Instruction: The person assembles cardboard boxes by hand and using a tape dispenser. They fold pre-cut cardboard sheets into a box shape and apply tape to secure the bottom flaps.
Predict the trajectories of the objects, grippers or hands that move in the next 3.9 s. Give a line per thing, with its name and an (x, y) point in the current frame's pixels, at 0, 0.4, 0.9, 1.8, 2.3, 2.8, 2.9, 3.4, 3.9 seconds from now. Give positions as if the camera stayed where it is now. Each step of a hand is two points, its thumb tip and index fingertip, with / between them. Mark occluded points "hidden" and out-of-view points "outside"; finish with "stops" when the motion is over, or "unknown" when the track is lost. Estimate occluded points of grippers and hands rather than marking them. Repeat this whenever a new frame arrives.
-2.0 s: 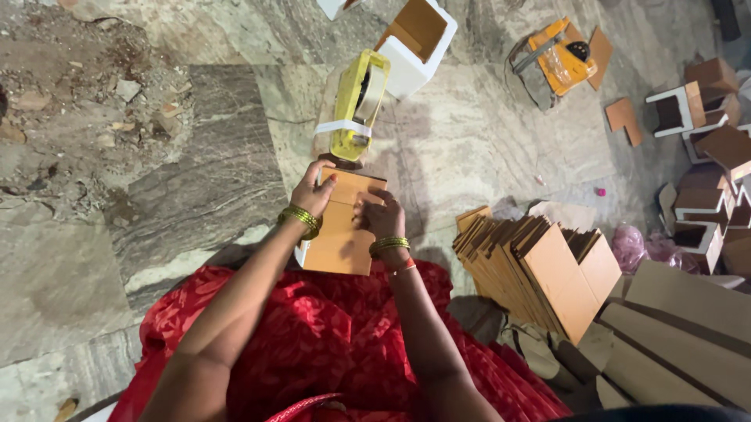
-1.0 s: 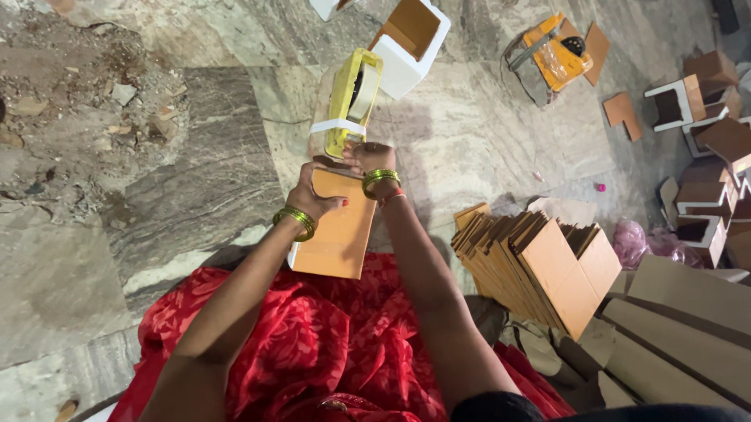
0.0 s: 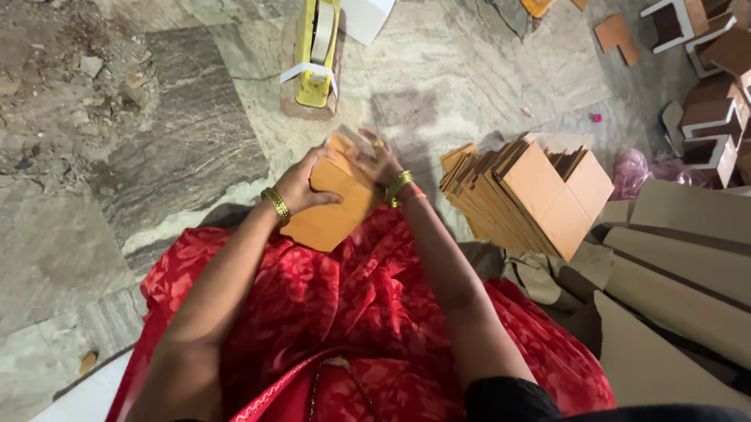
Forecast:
brown cardboard box with white foam edging: (332, 197) (328, 202) (316, 180) (359, 179) (337, 175) (328, 177) (329, 178) (332, 176) (324, 175)
left hand: (339, 202)/(332, 156) (329, 178)/(320, 151) (277, 150)/(273, 144) (319, 155)/(294, 135) (320, 146)/(315, 123) (322, 138)/(314, 122) (321, 141)/(316, 124) (320, 134)/(313, 119) (330, 150)/(306, 123)
right hand: (358, 151)/(368, 129) (338, 172)/(382, 122) (400, 187)/(416, 161) (354, 202)/(358, 169) (358, 107)/(362, 101) (339, 81)/(342, 88) (345, 96)/(349, 97) (346, 165)/(347, 151) (355, 132)/(359, 131)

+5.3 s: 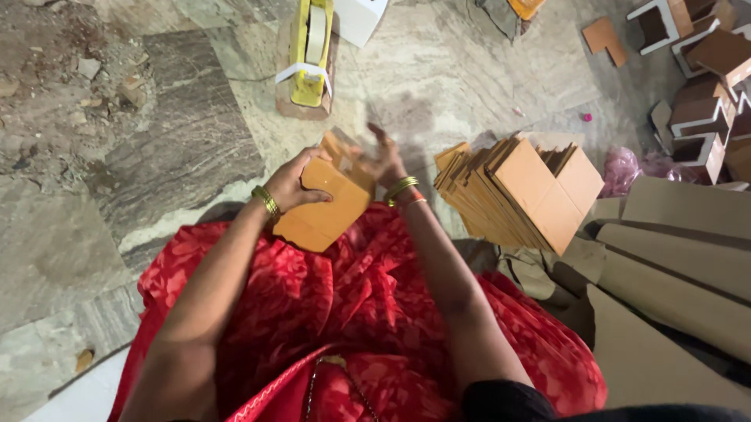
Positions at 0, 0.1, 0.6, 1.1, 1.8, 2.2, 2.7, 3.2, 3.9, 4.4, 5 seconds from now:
brown cardboard box with white foam edging: (325, 197) (325, 196) (310, 211) (316, 163) hidden hidden hidden hidden hidden hidden hidden
left hand: (330, 201)/(328, 160) (333, 203)/(325, 161) (294, 176)/(284, 159) (253, 146)/(275, 144) (318, 155)/(316, 153) (314, 146)/(314, 146) (309, 139)/(307, 138) (313, 148)/(311, 143) (333, 228)/(333, 227) (160, 266)/(161, 259) outside
right hand: (351, 156)/(366, 132) (342, 161)/(366, 135) (317, 221)/(343, 168) (375, 192)/(388, 159) (528, 145)/(529, 131) (513, 172)/(506, 160) (457, 239)/(456, 234) (447, 247)/(436, 236) (453, 285)/(436, 267) (453, 280)/(427, 269) unknown

